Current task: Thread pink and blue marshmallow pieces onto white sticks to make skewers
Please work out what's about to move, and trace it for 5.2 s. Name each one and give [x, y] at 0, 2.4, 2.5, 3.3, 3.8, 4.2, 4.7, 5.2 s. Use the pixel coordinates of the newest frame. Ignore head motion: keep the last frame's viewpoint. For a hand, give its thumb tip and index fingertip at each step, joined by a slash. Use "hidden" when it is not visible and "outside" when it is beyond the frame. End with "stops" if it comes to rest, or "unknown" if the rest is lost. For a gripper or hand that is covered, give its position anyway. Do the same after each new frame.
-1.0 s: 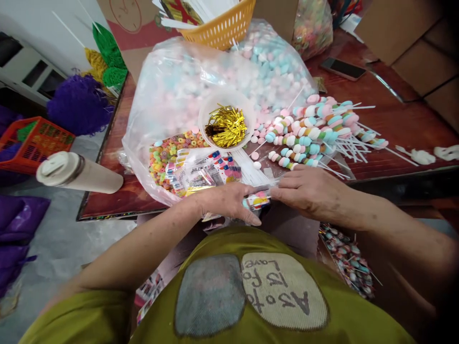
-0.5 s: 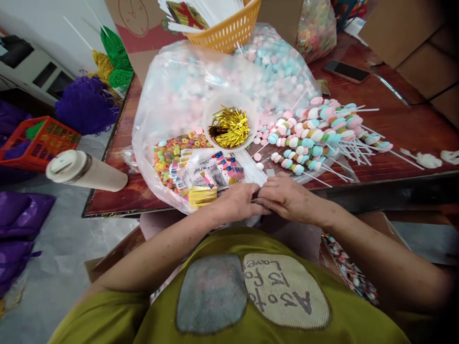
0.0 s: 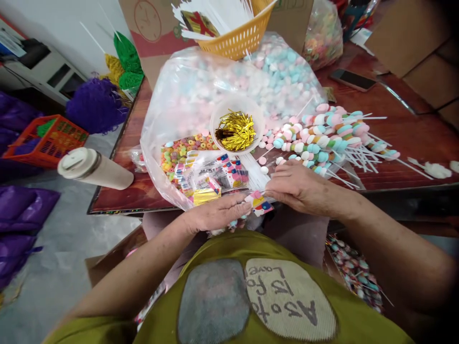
marshmallow skewer: [240, 216] [209, 205] [212, 208] [211, 202] [210, 205] [213, 209] [208, 206] [210, 199]
clear printed candy wrapper: [247, 210] [208, 207] [212, 211] [211, 206] [210, 209] [213, 212] [208, 211] [210, 204]
left hand: [256, 207]/[252, 217] [215, 187]/[215, 191] [218, 188]/[218, 191] [216, 181]/[215, 183] [215, 184]/[214, 186] [217, 187]/[216, 188] [213, 185]/[211, 187] [215, 175]/[212, 178]
right hand: [264, 195]/[272, 199] [233, 136]/[234, 132] [235, 132]/[237, 133] [242, 126]/[238, 128] [237, 125]/[235, 129] [244, 127]/[237, 129] [245, 122]/[239, 124] [239, 181]/[237, 187]

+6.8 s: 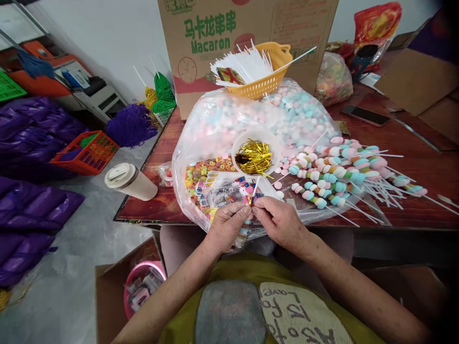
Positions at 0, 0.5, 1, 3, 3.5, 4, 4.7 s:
marshmallow skewer: [245, 227] [244, 227] [241, 227] [211, 246] [293, 221] hidden hidden
clear printed candy wrapper: [243, 233] [242, 233] [239, 231] [208, 251] [286, 217] hidden hidden
gold twist tie: [250, 204] [249, 206] [248, 208] [226, 216] hidden hidden hidden
clear printed candy wrapper: hidden hidden hidden hidden hidden [231, 190] [259, 216]
left hand: [252, 209]/[251, 218] [250, 208]/[249, 215] [247, 211]/[246, 219] [228, 221]/[228, 240] [272, 220]/[271, 206] [233, 186]/[231, 189] [264, 221]/[261, 227]
right hand: [257, 208]/[260, 217] [251, 209]/[255, 218] [249, 214]/[256, 225] [227, 222]/[232, 233] [323, 239]/[315, 243] [359, 244]/[356, 237] [273, 220]/[271, 220]

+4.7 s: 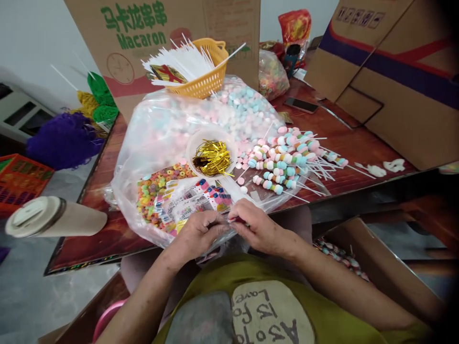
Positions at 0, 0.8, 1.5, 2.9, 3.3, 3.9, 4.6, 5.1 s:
clear printed candy wrapper: [221, 222] [221, 217] [205, 220] [219, 225] [217, 224] [218, 220] [220, 245] [217, 244]
marshmallow skewer: hidden [266, 186] [269, 185] [244, 217] [242, 215] [241, 216] [248, 224] [249, 219]
left hand: [227, 226]/[226, 232] [225, 221]/[225, 223] [205, 216]/[211, 218] [243, 235]/[237, 219] [237, 243]/[243, 199] [227, 218]/[223, 210] [252, 263]/[243, 244] [253, 238]/[257, 205]
right hand: [234, 223]/[232, 223] [233, 208]/[241, 216] [287, 196]/[285, 197] unknown

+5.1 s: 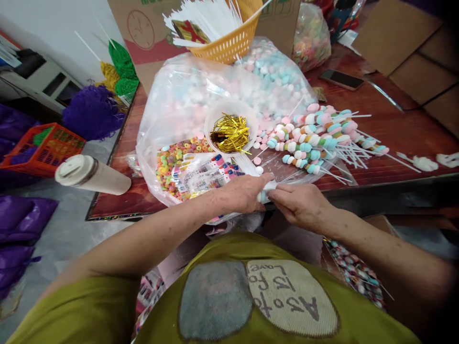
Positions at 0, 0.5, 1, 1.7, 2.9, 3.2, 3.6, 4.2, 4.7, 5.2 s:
clear printed candy wrapper: [228, 214] [222, 188] [229, 194] [240, 196] [233, 190] [236, 191] [233, 195] [231, 191] [236, 191] [224, 193]
marshmallow skewer: [264, 193] [244, 185] [249, 190] [262, 183] [243, 188] [239, 190] [238, 190] [235, 191] [238, 191] [223, 196]
left hand: [265, 213]/[273, 183] [236, 207]/[233, 202] [247, 214]/[246, 193] [256, 211]/[258, 177] [232, 203]/[241, 199] [245, 208]/[247, 194] [257, 205]/[258, 188] [230, 212]/[236, 202] [253, 203]/[249, 204] [228, 193]/[230, 201]
right hand: [279, 201]/[274, 204] [282, 188]/[279, 192] [282, 187]/[277, 192] [294, 174]/[284, 177] [276, 188]/[264, 189] [267, 185]/[265, 186] [259, 183]/[265, 191] [278, 180]/[282, 188] [265, 175]/[267, 181] [256, 165]/[263, 176]

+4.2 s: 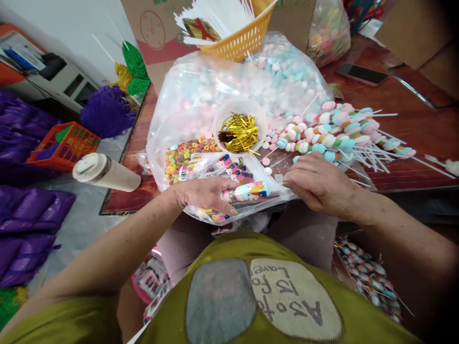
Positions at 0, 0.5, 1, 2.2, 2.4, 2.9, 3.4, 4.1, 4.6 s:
clear printed candy wrapper: [238, 193] [244, 194] [231, 195] [213, 226] [213, 226] [205, 195] [207, 199] [214, 202] [217, 210]
marshmallow skewer: [242, 193] [245, 194] [230, 198] [214, 225] [216, 223] [206, 191] [208, 192] [214, 197] [217, 206]
gold twist tie: hidden hidden hidden hidden hidden hidden [248, 148] [211, 178] [209, 185]
left hand: [237, 215]/[244, 205] [261, 207]/[257, 207] [236, 196]/[237, 203] [236, 205]/[229, 215] [239, 215]/[232, 223] [220, 183]/[223, 186] [215, 173]/[214, 177] [221, 176]/[221, 176] [216, 187]/[218, 182]
right hand: [289, 184]/[293, 192] [275, 178]/[276, 184] [265, 167]/[273, 178] [238, 198]/[224, 193] [239, 206]/[231, 203] [248, 153]/[249, 159] [252, 153]/[251, 155] [220, 181]/[224, 188] [219, 183]/[225, 190]

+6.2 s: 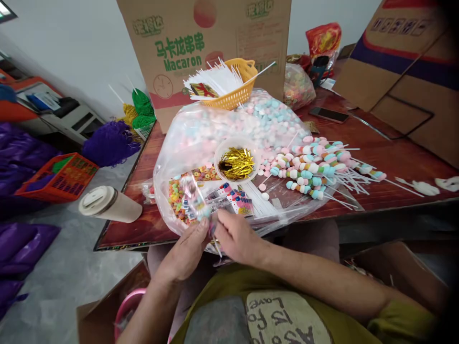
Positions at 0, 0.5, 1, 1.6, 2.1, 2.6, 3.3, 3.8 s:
clear printed candy wrapper: [194, 199] [274, 210] hidden hidden hidden hidden hidden hidden
marshmallow skewer: [197, 204] [274, 213] hidden hidden hidden hidden hidden hidden
clear printed candy wrapper: hidden hidden [223, 197] [226, 194] [242, 201] [248, 207] [227, 208] [228, 208]
right hand: [215, 221]/[220, 229] [269, 219]/[268, 217] [345, 230]/[345, 219] [245, 194]/[245, 194] [261, 202]/[262, 198] [261, 200]/[270, 213] [282, 158]/[280, 165] [305, 186]/[302, 177]

